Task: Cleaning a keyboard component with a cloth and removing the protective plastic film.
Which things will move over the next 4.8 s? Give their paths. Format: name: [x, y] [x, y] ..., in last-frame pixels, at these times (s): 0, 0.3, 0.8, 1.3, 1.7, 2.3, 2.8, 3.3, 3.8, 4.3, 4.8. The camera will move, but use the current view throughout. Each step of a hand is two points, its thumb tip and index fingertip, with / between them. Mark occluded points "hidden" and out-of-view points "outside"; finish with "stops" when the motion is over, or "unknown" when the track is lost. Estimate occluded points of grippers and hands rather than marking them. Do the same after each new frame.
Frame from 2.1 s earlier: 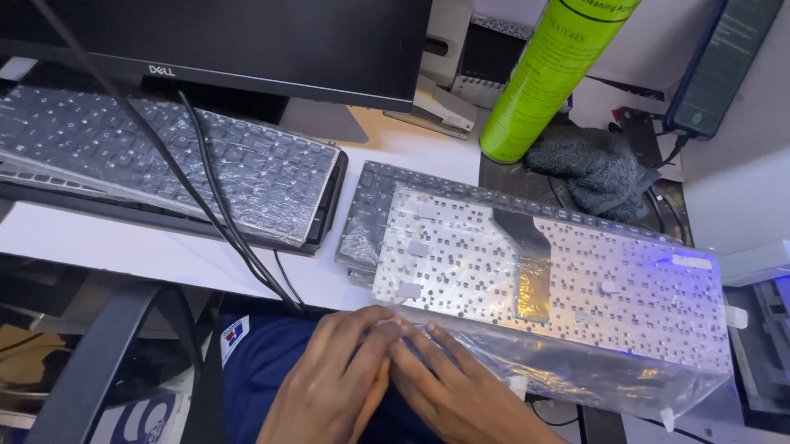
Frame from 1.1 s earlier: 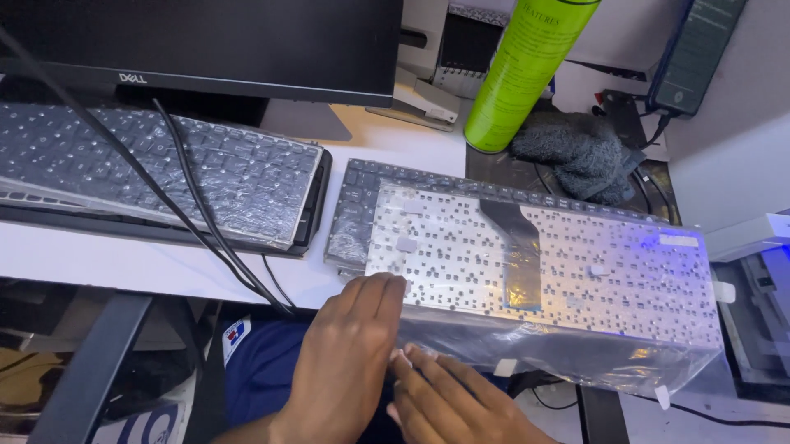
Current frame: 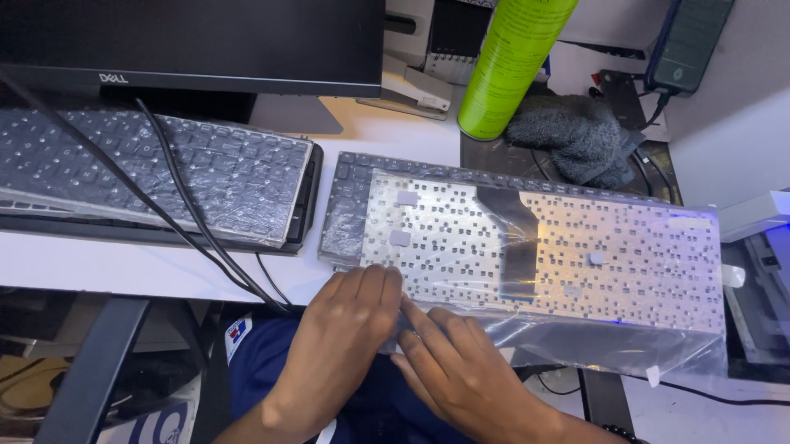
left hand: [372, 289]/[387, 293] [377, 284]/[384, 292] [380, 267]/[373, 273] [387, 293]/[395, 278] [397, 292]/[409, 274] [391, 293]/[404, 277] [384, 283]/[397, 276] [390, 291]/[399, 280] [405, 274]/[409, 281] [402, 272]/[407, 265] [410, 272]/[408, 265]
right hand: [393, 359]/[403, 330] [397, 359]/[405, 334] [397, 355]/[409, 338] [411, 347]/[401, 330] [407, 347]/[398, 335] [409, 331]/[401, 320] [414, 356]/[396, 341] [430, 299]/[422, 336] [435, 277]/[441, 343] [439, 274]/[446, 341] [439, 273]/[449, 339]

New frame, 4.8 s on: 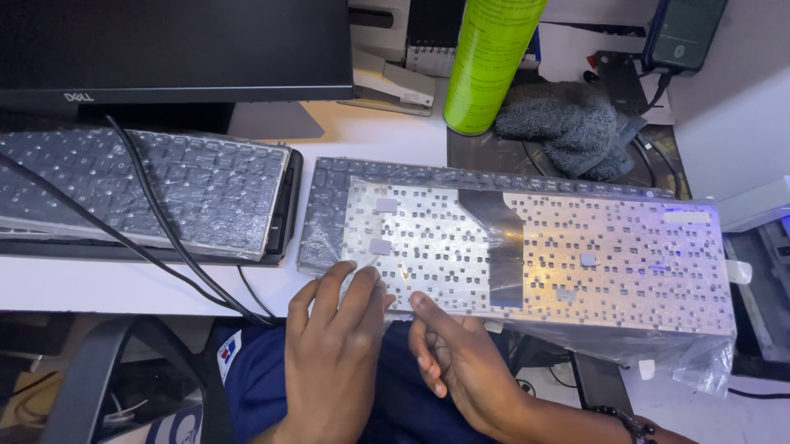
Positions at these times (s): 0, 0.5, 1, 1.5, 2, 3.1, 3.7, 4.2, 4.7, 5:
left hand: [383, 293]/[381, 285] [381, 294]/[385, 286] [386, 288]/[387, 287] [377, 287]/[388, 276] [376, 295]/[388, 290] [379, 292]/[384, 286] [384, 308]/[395, 293] [371, 291]/[381, 288] [371, 297]/[380, 299] [366, 300]/[377, 307]

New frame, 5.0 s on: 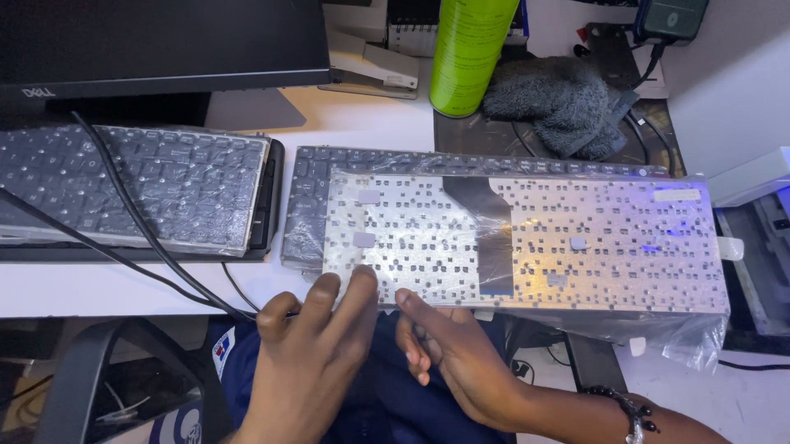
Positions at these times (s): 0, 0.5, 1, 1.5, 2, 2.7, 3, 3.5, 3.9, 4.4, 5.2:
left hand: [349, 296]/[361, 302] [322, 277]/[345, 271] [332, 294]/[354, 286] [346, 296]/[356, 286] [345, 292]/[357, 307] [337, 294]/[356, 311] [362, 289]/[360, 297] [342, 291]/[361, 303] [351, 287]/[360, 296] [352, 297]/[349, 304] [365, 296]/[366, 296]
right hand: [400, 289]/[413, 360] [399, 293]/[419, 365] [389, 305]/[416, 361] [369, 307]/[404, 358] [369, 309]/[399, 358] [370, 308]/[405, 356] [372, 311]/[408, 357] [372, 307]/[408, 352] [370, 306]/[415, 344] [375, 311]/[416, 353] [374, 308]/[420, 355]

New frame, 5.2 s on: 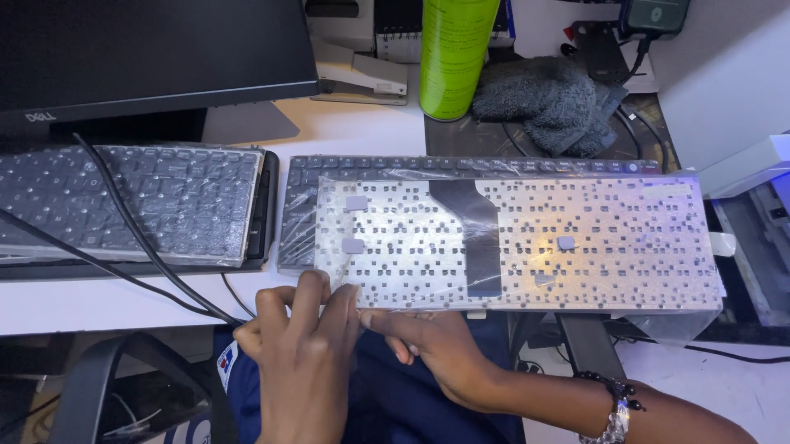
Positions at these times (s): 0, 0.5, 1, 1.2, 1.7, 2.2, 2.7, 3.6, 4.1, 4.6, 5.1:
left hand: [353, 303]/[354, 302] [343, 295]/[353, 306] [338, 282]/[343, 300] [336, 281]/[340, 297] [350, 289]/[343, 282] [353, 288]/[346, 293] [341, 281]/[341, 290] [341, 280]/[338, 288] [350, 281]/[341, 283] [356, 294]/[348, 277] [357, 279]/[340, 278]
right hand: [363, 314]/[410, 360] [365, 314]/[407, 356] [362, 313]/[411, 352] [363, 314]/[412, 350] [360, 318]/[413, 353] [365, 315]/[415, 351] [366, 317]/[414, 350] [368, 319]/[418, 346] [381, 315]/[363, 327] [379, 287]/[406, 348] [377, 292]/[414, 350]

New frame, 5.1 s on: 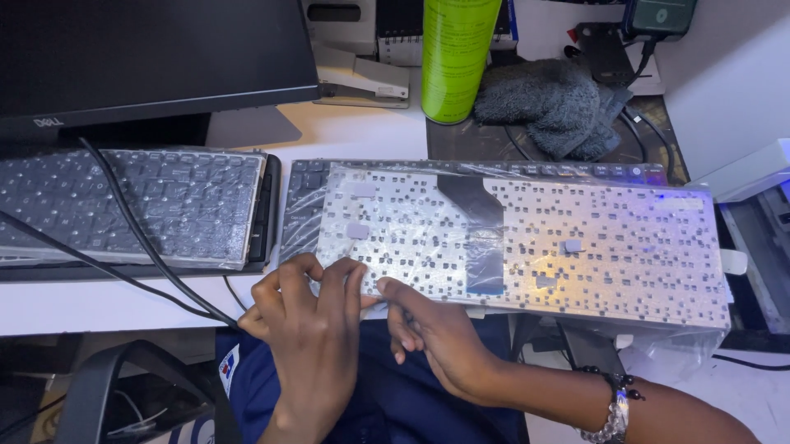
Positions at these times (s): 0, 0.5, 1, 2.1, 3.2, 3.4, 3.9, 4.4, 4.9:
left hand: [362, 266]/[347, 264] [360, 267]/[348, 263] [359, 265]/[347, 262] [348, 284]/[354, 267] [327, 281]/[356, 280] [334, 282]/[352, 293] [323, 291]/[349, 303] [327, 292]/[344, 297] [330, 297]/[345, 296]
right hand: [382, 281]/[413, 341] [384, 285]/[365, 322] [384, 288]/[361, 316] [384, 286]/[380, 327] [369, 289]/[406, 346] [365, 299]/[398, 354] [364, 303]/[392, 356] [366, 303]/[367, 338] [366, 301]/[385, 348]

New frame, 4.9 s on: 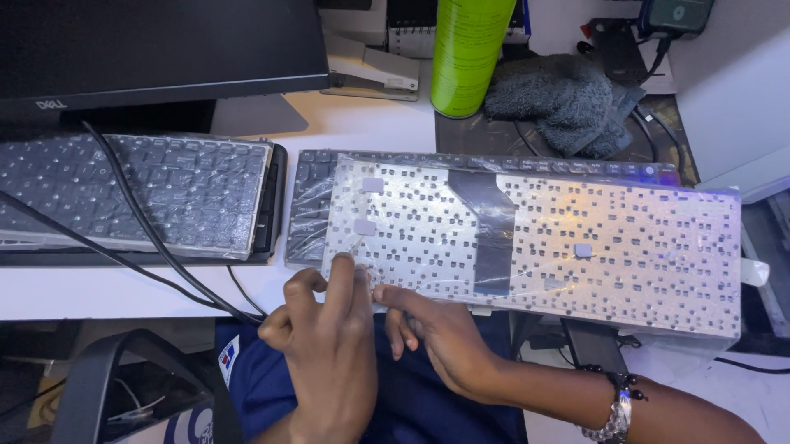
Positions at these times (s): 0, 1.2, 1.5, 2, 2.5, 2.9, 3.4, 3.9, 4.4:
left hand: [340, 284]/[355, 284] [350, 290]/[360, 265] [352, 285]/[360, 269] [356, 273]/[359, 266] [347, 262]/[358, 268] [357, 272]/[357, 280] [361, 282]/[357, 276] [361, 268]/[358, 262] [361, 268]/[361, 265]
right hand: [376, 290]/[394, 337] [382, 289]/[360, 309] [377, 290]/[393, 334] [377, 289]/[400, 339] [383, 292]/[364, 313] [380, 290]/[363, 318] [375, 292]/[397, 344] [375, 293]/[394, 343] [377, 296]/[369, 322]

